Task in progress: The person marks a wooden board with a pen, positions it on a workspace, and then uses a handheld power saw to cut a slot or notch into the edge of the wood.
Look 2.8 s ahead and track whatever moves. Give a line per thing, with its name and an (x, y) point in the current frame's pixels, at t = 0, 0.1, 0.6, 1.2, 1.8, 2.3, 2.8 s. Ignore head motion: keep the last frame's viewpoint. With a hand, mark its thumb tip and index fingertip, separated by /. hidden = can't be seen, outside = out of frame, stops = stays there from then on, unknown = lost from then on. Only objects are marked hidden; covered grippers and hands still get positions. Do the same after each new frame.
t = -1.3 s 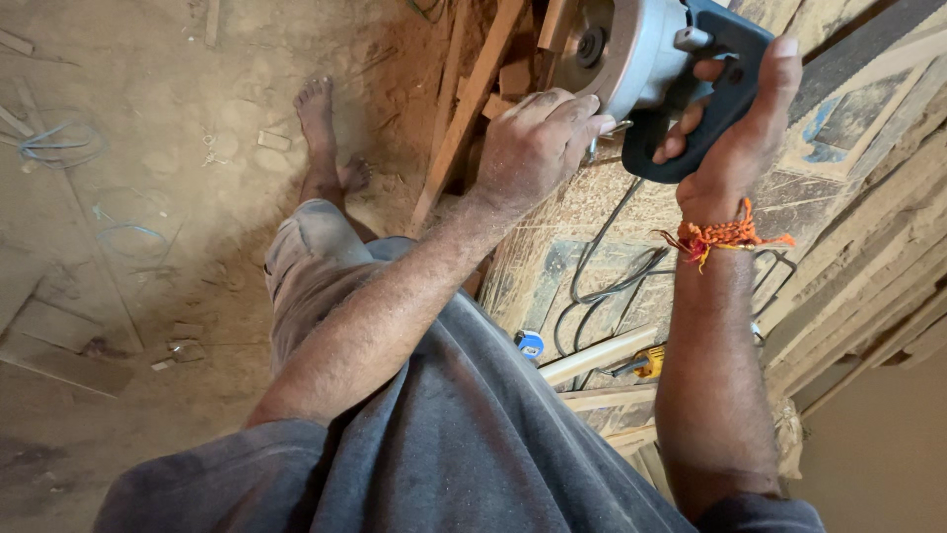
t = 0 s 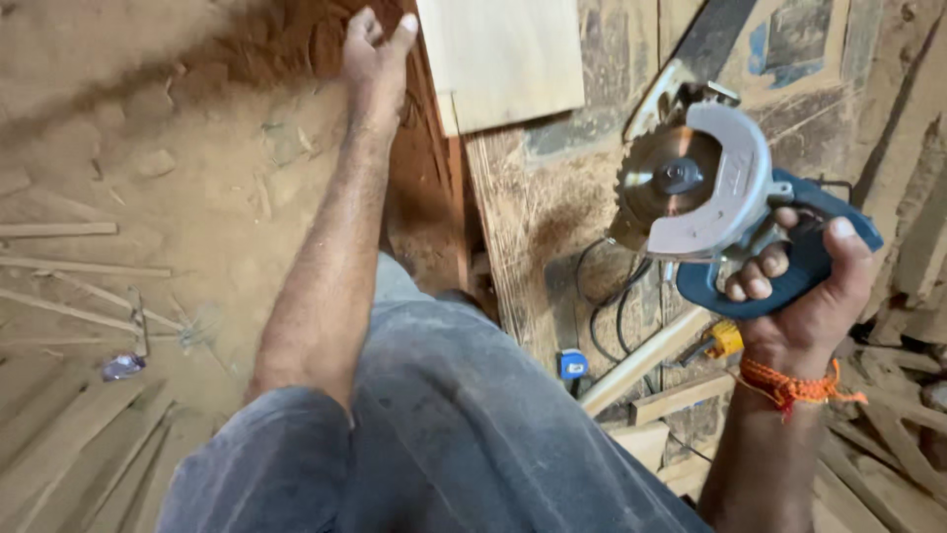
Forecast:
handheld circular power saw: (728, 204) (736, 183) (728, 164) (739, 165) (729, 179) (713, 185) (694, 178)
light wooden board: (500, 56) (500, 56) (504, 36) (466, 9) (460, 29) (506, 67) (537, 74)
left hand: (413, 16)/(376, 3) (425, 2)/outside outside outside (387, 7)/(365, 32) (447, 112)/(436, 109) (502, 91)/(465, 84)
right hand: (846, 231)/(791, 234) (849, 218)/(794, 221) (832, 188)/(781, 196) (844, 191)/(792, 198) (829, 201)/(782, 207) (808, 204)/(761, 213) (820, 176)/(748, 192)

